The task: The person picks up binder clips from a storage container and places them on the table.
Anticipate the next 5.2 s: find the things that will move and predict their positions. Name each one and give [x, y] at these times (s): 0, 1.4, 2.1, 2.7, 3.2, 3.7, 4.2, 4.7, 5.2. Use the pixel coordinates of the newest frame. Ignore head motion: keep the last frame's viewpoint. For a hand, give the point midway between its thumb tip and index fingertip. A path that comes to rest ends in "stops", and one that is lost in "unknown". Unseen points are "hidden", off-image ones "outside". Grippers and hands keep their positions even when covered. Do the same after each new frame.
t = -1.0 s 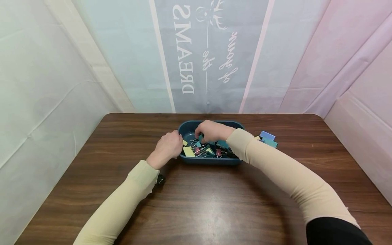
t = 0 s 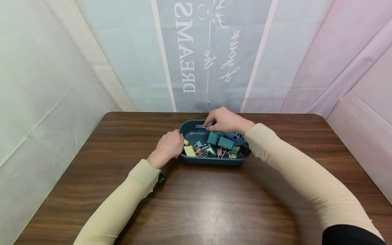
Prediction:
small teal binder clip: [208, 128] [270, 137] stops
right hand: [209, 128] [273, 139] [244, 121] [204, 124] [189, 137] [186, 144] [186, 146] stops

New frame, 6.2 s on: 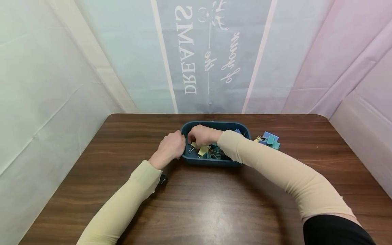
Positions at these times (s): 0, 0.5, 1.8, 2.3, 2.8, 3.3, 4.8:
small yellow binder clip: [194, 144] [195, 138] [262, 142] [257, 152] stops
right hand: [195, 147] [197, 141] [265, 145] [258, 137] [234, 126] [208, 124] [200, 147]

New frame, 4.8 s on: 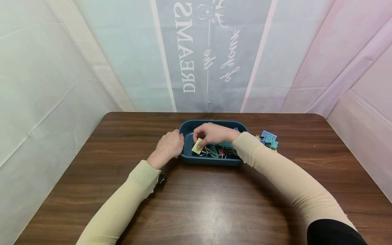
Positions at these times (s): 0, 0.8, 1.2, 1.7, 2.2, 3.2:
large yellow binder clip: [198, 146] [202, 132] [218, 125] [256, 127] [263, 138] [252, 162]
right hand: [199, 147] [206, 131] [221, 124] [260, 126] [267, 137] [237, 120]

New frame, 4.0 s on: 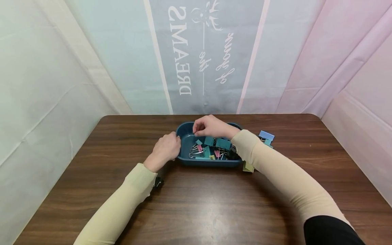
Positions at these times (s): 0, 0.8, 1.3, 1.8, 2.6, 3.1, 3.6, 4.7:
small teal binder clip: [199, 142] [198, 142] [209, 130] [258, 134] [260, 146] [260, 146] hidden hidden
right hand: [197, 135] [198, 143] [211, 131] [261, 136] [266, 147] [233, 125] [200, 128] [198, 145]

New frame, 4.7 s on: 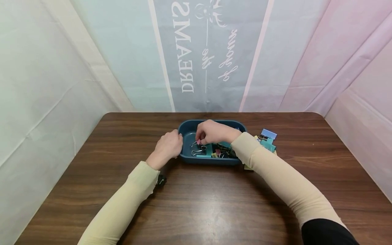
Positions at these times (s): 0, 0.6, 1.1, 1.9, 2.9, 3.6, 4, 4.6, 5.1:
small pink binder clip: [200, 142] [226, 123] [267, 147] [270, 163] stops
large teal binder clip: [209, 150] [209, 150] [209, 150] [209, 150] [209, 150] [209, 150] [209, 151] [204, 147] [201, 146]
right hand: [200, 142] [228, 125] [271, 149] [267, 149] [212, 126] [201, 141] [208, 151] [205, 149] [203, 146]

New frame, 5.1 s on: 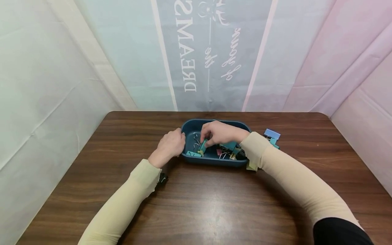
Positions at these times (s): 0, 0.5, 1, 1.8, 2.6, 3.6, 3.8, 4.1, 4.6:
large teal binder clip: [203, 146] [214, 134] [263, 138] [266, 158] stops
right hand: [206, 146] [219, 131] [270, 137] [277, 149] [233, 120] [202, 148] [205, 152] [206, 152] [204, 155]

